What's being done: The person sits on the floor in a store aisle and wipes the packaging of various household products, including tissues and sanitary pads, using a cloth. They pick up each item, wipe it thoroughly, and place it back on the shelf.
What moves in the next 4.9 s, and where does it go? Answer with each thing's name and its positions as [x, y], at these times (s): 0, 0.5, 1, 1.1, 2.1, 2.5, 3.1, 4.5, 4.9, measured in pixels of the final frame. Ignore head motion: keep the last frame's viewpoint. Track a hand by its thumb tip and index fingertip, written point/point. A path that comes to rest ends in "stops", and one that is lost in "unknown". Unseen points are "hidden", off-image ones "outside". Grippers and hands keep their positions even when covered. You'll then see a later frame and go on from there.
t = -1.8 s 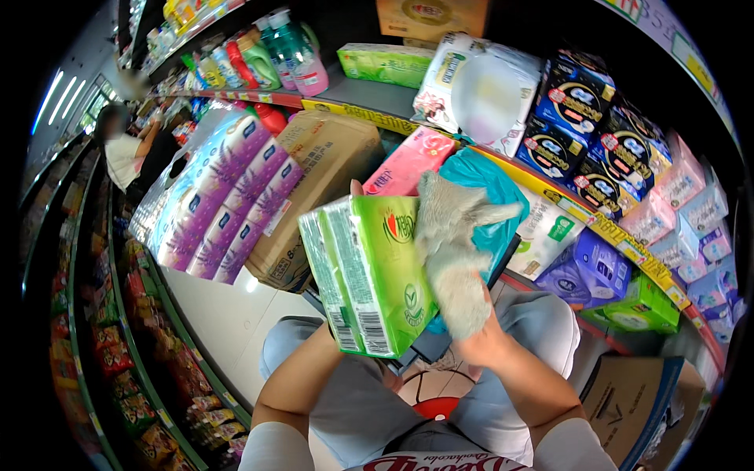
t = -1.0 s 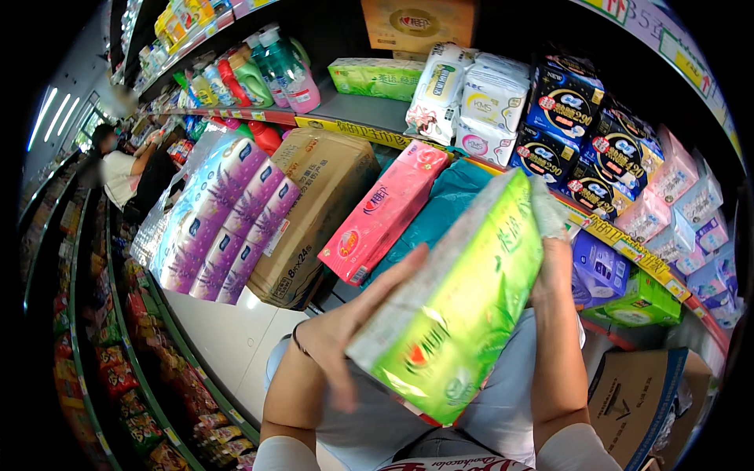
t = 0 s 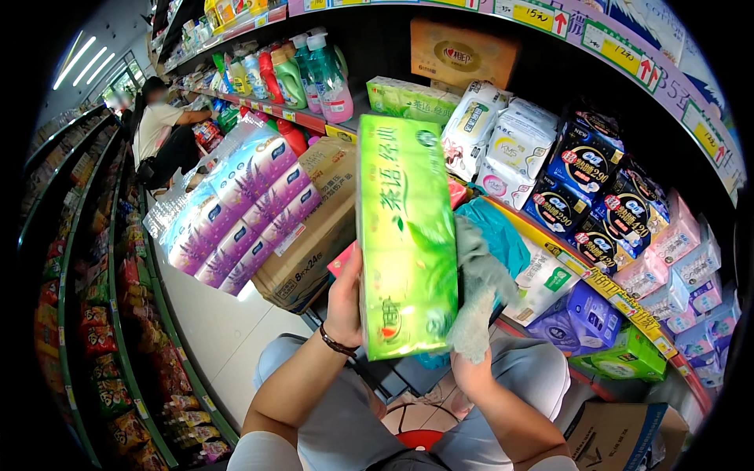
green tissue multipack: [408, 235] [370, 212] [362, 225] stops
green tissue multipack: [412, 100] [412, 100] [412, 100] [412, 100] [421, 67] [434, 94] [492, 276] [487, 316] [453, 309]
grey cleaning cloth: [481, 286] [463, 304] [497, 299] [485, 300] [483, 286] [537, 275] [515, 325] [570, 247] [507, 267]
left hand: [350, 249]/[398, 236] [356, 202]/[367, 179] [394, 153]/[394, 131] [407, 134]/[413, 111] [409, 79]/[397, 58] [441, 135]/[398, 80] [476, 288]/[490, 274] [448, 297]/[485, 310] [431, 262]/[462, 272]
right hand: [441, 340]/[449, 310] [502, 291]/[481, 272] [546, 273]/[502, 260] [537, 278]/[494, 265] [530, 275]/[493, 262] [524, 305]/[533, 258] [531, 282]/[513, 278] [571, 249]/[553, 237] [502, 302]/[475, 293]

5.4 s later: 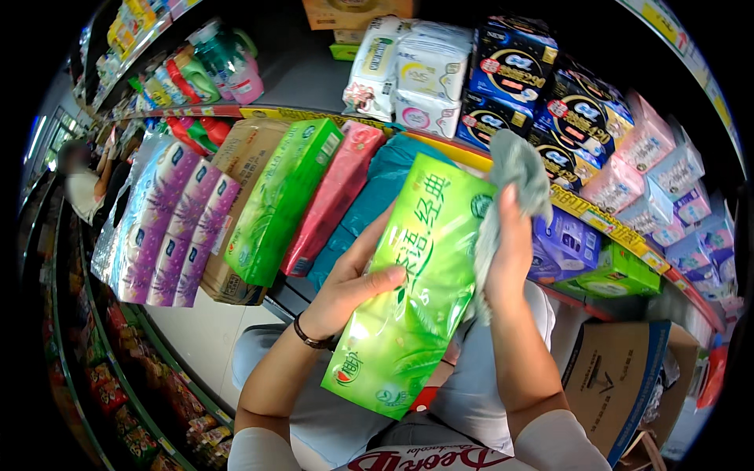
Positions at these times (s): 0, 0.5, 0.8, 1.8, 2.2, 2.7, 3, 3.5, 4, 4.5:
green tissue multipack: [412, 283] [415, 349] [405, 321] [331, 200] [412, 242] [379, 285] [393, 271] [262, 227] [312, 204] [431, 303]
grey cleaning cloth: [514, 188] [459, 237] [472, 223] [420, 247] [472, 284] [431, 228] [469, 222] [373, 294] [400, 276] [511, 199]
left hand: [402, 272]/[400, 210] [416, 334]/[442, 278] [402, 308]/[421, 249] [312, 202]/[319, 179] [371, 233]/[397, 218] [377, 241]/[409, 226] [360, 239]/[408, 230] [220, 228]/[259, 184] [339, 235]/[295, 170] [409, 299]/[428, 253]
right hand: [504, 191]/[474, 185] [466, 232]/[446, 228] [474, 248]/[457, 216] [397, 269]/[388, 258] [472, 211]/[418, 207] [412, 265]/[403, 232] [455, 192]/[445, 224] [380, 278]/[350, 268] [412, 235]/[388, 251] [533, 177]/[469, 161]

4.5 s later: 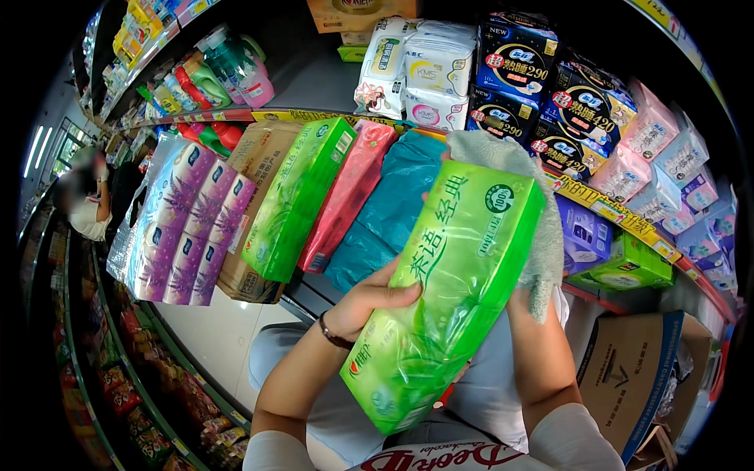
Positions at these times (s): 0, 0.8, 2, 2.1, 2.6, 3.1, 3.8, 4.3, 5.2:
green tissue multipack: [445, 292] [471, 274] [322, 214] [334, 216] [334, 211] [428, 249] [424, 354] [409, 303] [460, 269]
grey cleaning cloth: [518, 188] [535, 250] [442, 270] [441, 262] [439, 307] [489, 268] [490, 254] [512, 210] [533, 198]
left hand: [423, 288]/[440, 245] [457, 285]/[446, 231] [287, 215]/[285, 187] [299, 215]/[297, 188] [315, 212]/[281, 167] [427, 274]/[394, 191] [425, 355]/[455, 284] [386, 303]/[409, 229] [446, 348]/[425, 240]
right hand: [539, 165]/[476, 154] [511, 181]/[484, 180] [421, 232]/[411, 226] [420, 236]/[419, 228] [412, 262]/[393, 250] [503, 190]/[444, 180] [468, 238]/[445, 230] [508, 204]/[488, 185] [522, 198]/[495, 187]

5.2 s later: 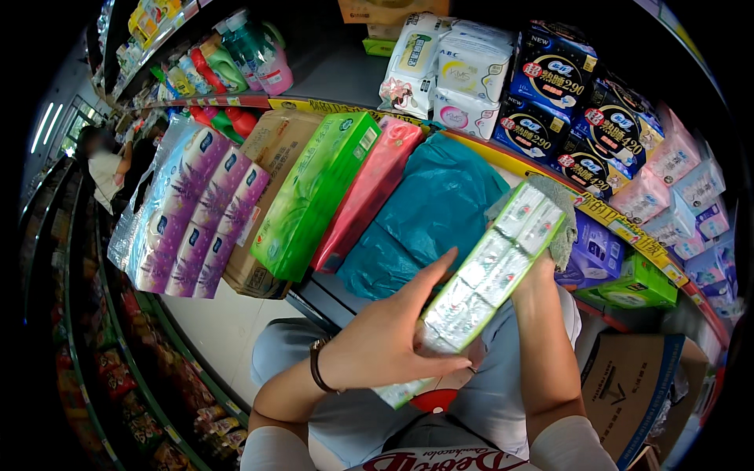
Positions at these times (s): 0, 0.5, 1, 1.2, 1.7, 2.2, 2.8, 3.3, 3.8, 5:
green tissue multipack: [315, 194] [315, 194] [315, 194] [315, 194] [315, 194] [315, 194] [315, 194] [315, 194] [315, 194] [358, 27]
green tissue multipack: [481, 280] [365, 209] [262, 216] [286, 203] [269, 199] [249, 68] [346, 12] [358, 35] [367, 43] hidden
grey cleaning cloth: [556, 212] [467, 241] [447, 262] [448, 288] [423, 309] [416, 297] [410, 294] [452, 281] [453, 274] [446, 282]
left hand: [464, 364]/[450, 250] [376, 257]/[308, 183] [252, 251]/[211, 240] [342, 260]/[242, 250] [333, 262]/[229, 249] [291, 155]/[202, 130] [321, 40]/[315, 7] [324, 38]/[330, 24] [351, 47]/[361, 26] [348, 79]/[321, 17]
right hand: [545, 211]/[518, 197] [440, 241]/[421, 234] [452, 250]/[404, 242] [448, 244]/[399, 240] [388, 298]/[371, 280] [396, 294]/[372, 271] [414, 297]/[398, 288] [463, 286]/[436, 256] [470, 281]/[443, 258] [453, 273]/[435, 250]

